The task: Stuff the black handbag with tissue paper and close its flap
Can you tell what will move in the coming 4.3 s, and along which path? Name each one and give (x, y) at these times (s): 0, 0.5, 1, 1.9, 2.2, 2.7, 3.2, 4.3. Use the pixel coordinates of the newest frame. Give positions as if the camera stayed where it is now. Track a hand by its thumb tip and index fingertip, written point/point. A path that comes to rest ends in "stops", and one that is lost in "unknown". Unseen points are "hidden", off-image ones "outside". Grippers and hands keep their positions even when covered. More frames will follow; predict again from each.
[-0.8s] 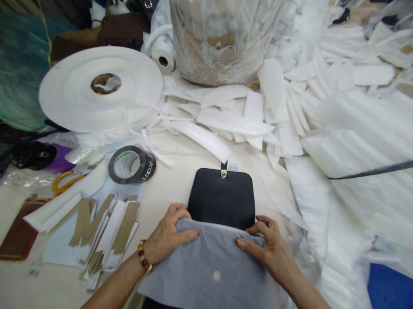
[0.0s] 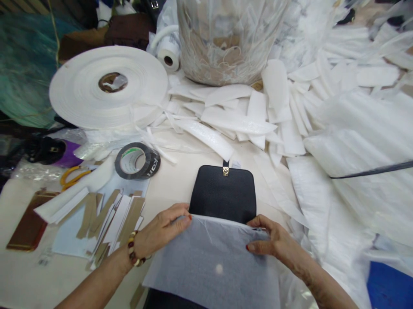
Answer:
white tissue paper sheet: (213, 262) (213, 263) (215, 262) (213, 255) (219, 255) (222, 254) (222, 255) (217, 256)
left hand: (193, 223)/(191, 223) (193, 222)/(193, 226) (196, 213)/(187, 226) (196, 232)/(189, 227) (190, 206)/(182, 224) (191, 211)/(184, 223) (192, 215)/(193, 220) (207, 266)/(223, 220)
right hand: (250, 247)/(249, 229) (284, 271)/(268, 248) (277, 279)/(258, 263) (210, 280)/(195, 270) (192, 274)/(185, 254) (195, 264)/(186, 257) (191, 266)/(186, 263) (231, 271)/(217, 258)

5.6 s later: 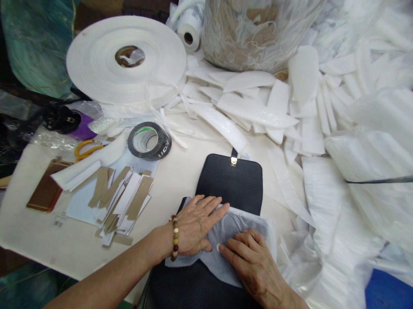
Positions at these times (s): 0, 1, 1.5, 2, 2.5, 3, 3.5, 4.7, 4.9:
left hand: (211, 251)/(229, 207) (210, 252)/(228, 207) (209, 252)/(228, 207) (209, 252)/(228, 207) (209, 251)/(228, 207) (208, 249)/(228, 207) (221, 242)/(228, 206) (217, 247)/(228, 206) (215, 247)/(228, 207)

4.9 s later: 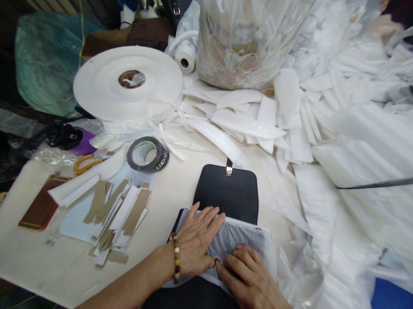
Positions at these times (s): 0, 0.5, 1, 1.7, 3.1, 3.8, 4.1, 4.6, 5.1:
black handbag with gold clasp: (218, 243) (218, 243) (215, 251) (207, 270) (209, 300) (207, 308) outside outside outside
white tissue paper sheet: (223, 247) (222, 247) (234, 253) (238, 254) (201, 227) (200, 237) stops
left hand: (213, 261)/(225, 218) (216, 273)/(225, 218) (220, 277)/(224, 217) (218, 278)/(222, 219) (213, 302)/(220, 282) outside/(220, 280) outside/(223, 273) outside/(219, 285) outside/(213, 297)
right hand: (228, 279)/(218, 268) (229, 291)/(214, 278) (229, 174)/(233, 171) (216, 177)/(231, 181) (220, 277)/(217, 269) (221, 286)/(218, 273) (218, 299)/(213, 285) (211, 291)/(223, 290) (212, 299)/(204, 283)

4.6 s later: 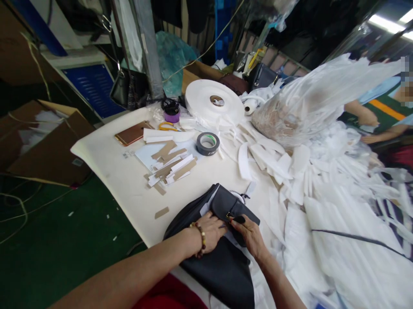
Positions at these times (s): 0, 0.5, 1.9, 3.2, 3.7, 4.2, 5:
left hand: (217, 241)/(227, 231) (217, 243)/(218, 238) (234, 215)/(227, 216) (235, 215)/(230, 217) unknown
right hand: (233, 221)/(236, 227) (227, 229)/(221, 223) (225, 252)/(224, 240) (220, 248)/(222, 246) (220, 248)/(218, 249) (219, 249)/(218, 250) (266, 293)/(258, 271)

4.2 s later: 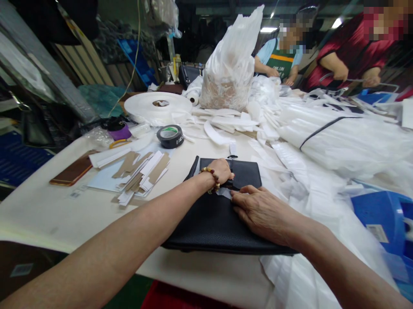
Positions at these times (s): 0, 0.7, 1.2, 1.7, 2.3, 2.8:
right hand: (233, 205)/(235, 210) (302, 202)/(284, 198) (283, 185)/(272, 191) (266, 184)/(260, 188) (265, 188)/(261, 186) unknown

